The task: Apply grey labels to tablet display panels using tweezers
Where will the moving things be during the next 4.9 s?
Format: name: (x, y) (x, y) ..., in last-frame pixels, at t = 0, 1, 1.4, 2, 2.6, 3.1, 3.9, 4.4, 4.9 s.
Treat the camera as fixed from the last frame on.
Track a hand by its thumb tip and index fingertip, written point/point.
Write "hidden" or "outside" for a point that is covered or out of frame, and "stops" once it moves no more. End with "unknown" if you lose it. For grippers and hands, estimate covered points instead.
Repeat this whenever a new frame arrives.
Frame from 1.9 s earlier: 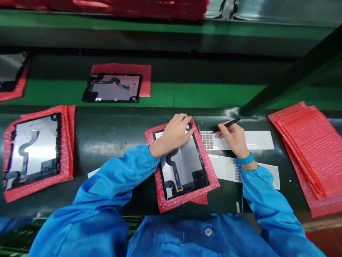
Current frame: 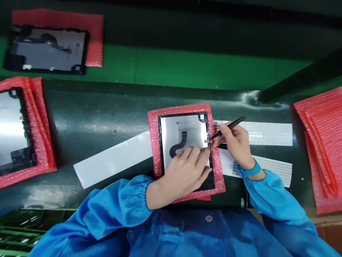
black tweezers: (229, 127) (229, 128) (229, 128) (271, 156) (264, 155) (269, 153) (176, 129) (178, 129) (208, 132)
left hand: (209, 167)/(207, 150) (209, 165)/(208, 143) (210, 165)/(208, 143) (216, 164)/(206, 139) (234, 200)/(231, 163) (236, 204)/(232, 163) (198, 186)/(191, 152) (192, 187)/(188, 157) (162, 148)/(153, 150)
right hand: (220, 124)/(219, 131) (220, 125)/(220, 132) (219, 125)/(219, 132) (259, 152)/(258, 155) (252, 152)/(249, 154) (264, 148)/(257, 153) (162, 129)/(171, 135) (165, 130)/(171, 135) (197, 126)/(203, 132)

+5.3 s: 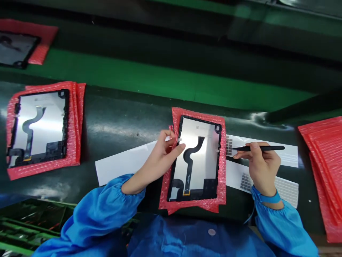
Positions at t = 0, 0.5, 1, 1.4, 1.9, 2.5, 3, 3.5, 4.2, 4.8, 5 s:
black tweezers: (259, 148) (282, 147) (261, 138) (255, 135) (255, 134) (254, 134) (255, 142) (245, 146) (244, 145) (247, 144) (272, 148)
tablet display panel: (196, 158) (216, 81) (173, 80) stops
red bubble wrap bag: (195, 161) (216, 82) (171, 82) stops
left hand: (183, 144)/(175, 141) (206, 66)/(203, 63) (223, 108)/(229, 99) (230, 174)/(229, 154) (227, 171)/(228, 152) (226, 171)/(228, 152) (226, 191)/(225, 173) (219, 180)/(221, 160) (219, 178)/(222, 156) (220, 178)/(221, 155) (220, 178)/(222, 153)
right hand: (251, 143)/(247, 148) (276, 140)/(267, 145) (250, 136)/(248, 140) (245, 132)/(244, 136) (245, 131)/(243, 135) (244, 130)/(244, 135) (248, 136)/(245, 143) (237, 142)/(236, 148) (237, 141)/(235, 148) (239, 140)/(237, 145) (264, 143)/(258, 149)

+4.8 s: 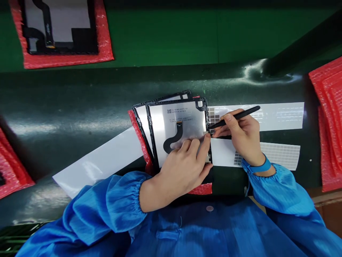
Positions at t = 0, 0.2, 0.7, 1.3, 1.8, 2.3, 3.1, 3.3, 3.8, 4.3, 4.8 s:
black tweezers: (235, 117) (271, 118) (268, 147) (269, 145) (275, 143) (179, 125) (172, 122) stops
left hand: (208, 162)/(207, 136) (208, 161)/(207, 133) (228, 183)/(229, 152) (224, 184)/(228, 153) (228, 186)/(229, 155) (194, 182)/(185, 146) (188, 172)/(182, 156) (186, 171)/(181, 155) (181, 170)/(179, 157) (180, 169)/(182, 152) (180, 171)/(181, 155)
right hand: (224, 115)/(224, 121) (259, 113)/(250, 122) (256, 145)/(253, 147) (258, 144)/(255, 146) (269, 137)/(261, 144) (160, 126)/(171, 132) (156, 122)/(165, 128) (157, 123)/(165, 128) (156, 121)/(165, 128) (157, 122)/(165, 128) (159, 123)/(165, 128)

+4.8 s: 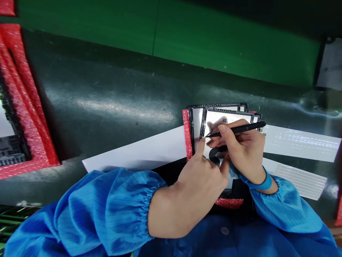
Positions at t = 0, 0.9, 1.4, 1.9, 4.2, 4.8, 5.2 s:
black tweezers: (236, 129) (239, 131) (238, 132) (238, 132) outside (316, 162) (264, 167)
tablet display panel: (229, 152) (229, 152) (229, 152) (229, 152) (230, 167) (221, 176) (170, 169)
left hand: (214, 177)/(216, 161) (213, 181)/(217, 162) (212, 180)/(216, 164) (213, 179)/(216, 164) (192, 150)/(189, 153) (203, 157)/(193, 137) (123, 156)/(126, 145)
right hand: (219, 127)/(220, 132) (221, 128)/(222, 135) (222, 126)/(223, 134) (221, 127)/(222, 134) outside (307, 153)/(294, 149) (263, 164)/(240, 157)

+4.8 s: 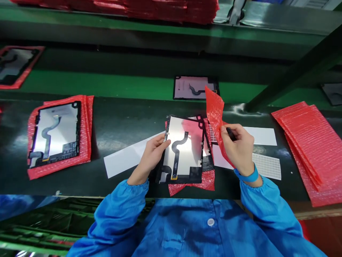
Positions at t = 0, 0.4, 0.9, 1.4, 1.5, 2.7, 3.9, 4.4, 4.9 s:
black tweezers: (231, 134) (203, 140) (223, 129) (220, 128) (222, 128) (244, 125) (258, 161) (214, 139) (219, 143)
tablet display panel: (182, 150) (152, 144) (190, 137) (194, 135) (194, 131) (222, 103) (191, 69) stops
red bubble wrap bag: (215, 118) (198, 138) (199, 142) (202, 137) (202, 134) (231, 102) (195, 73) stops
tablet display panel: (196, 89) (196, 89) (196, 89) (196, 89) (196, 89) (196, 89) hidden (128, 76) (155, 109)
red bubble wrap bag: hidden hidden hidden hidden hidden hidden (211, 140) (194, 155) (193, 156)
left hand: (173, 142)/(172, 137) (132, 135)/(133, 136) (179, 139)/(172, 137) (176, 118)/(169, 116) (178, 115)/(171, 113) (198, 107)/(195, 103) unknown
right hand: (222, 129)/(222, 131) (198, 136)/(192, 139) (211, 129)/(215, 130) (208, 134)/(218, 135) (209, 133)/(218, 135) (227, 124)/(225, 125) (245, 158)/(233, 157) (215, 144)/(201, 144) (211, 144)/(203, 135)

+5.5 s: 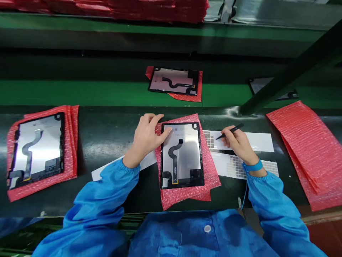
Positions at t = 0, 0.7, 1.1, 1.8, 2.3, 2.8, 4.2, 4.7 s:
black tweezers: (230, 131) (228, 130) (224, 132) (215, 135) (215, 135) (253, 149) (250, 157) (177, 132)
left hand: (171, 132)/(166, 121) (163, 127)/(168, 116) (201, 158)/(201, 154) (202, 161)/(201, 150) (202, 162)/(200, 147) (202, 160)/(200, 144) (222, 198)/(221, 170) (191, 181)/(186, 153)
right hand: (226, 130)/(222, 135) (221, 127)/(222, 133) (219, 128)/(219, 134) (208, 132)/(210, 139) (207, 133)/(210, 139) (246, 144)/(245, 148) (245, 153)/(243, 158) (168, 131)/(174, 136)

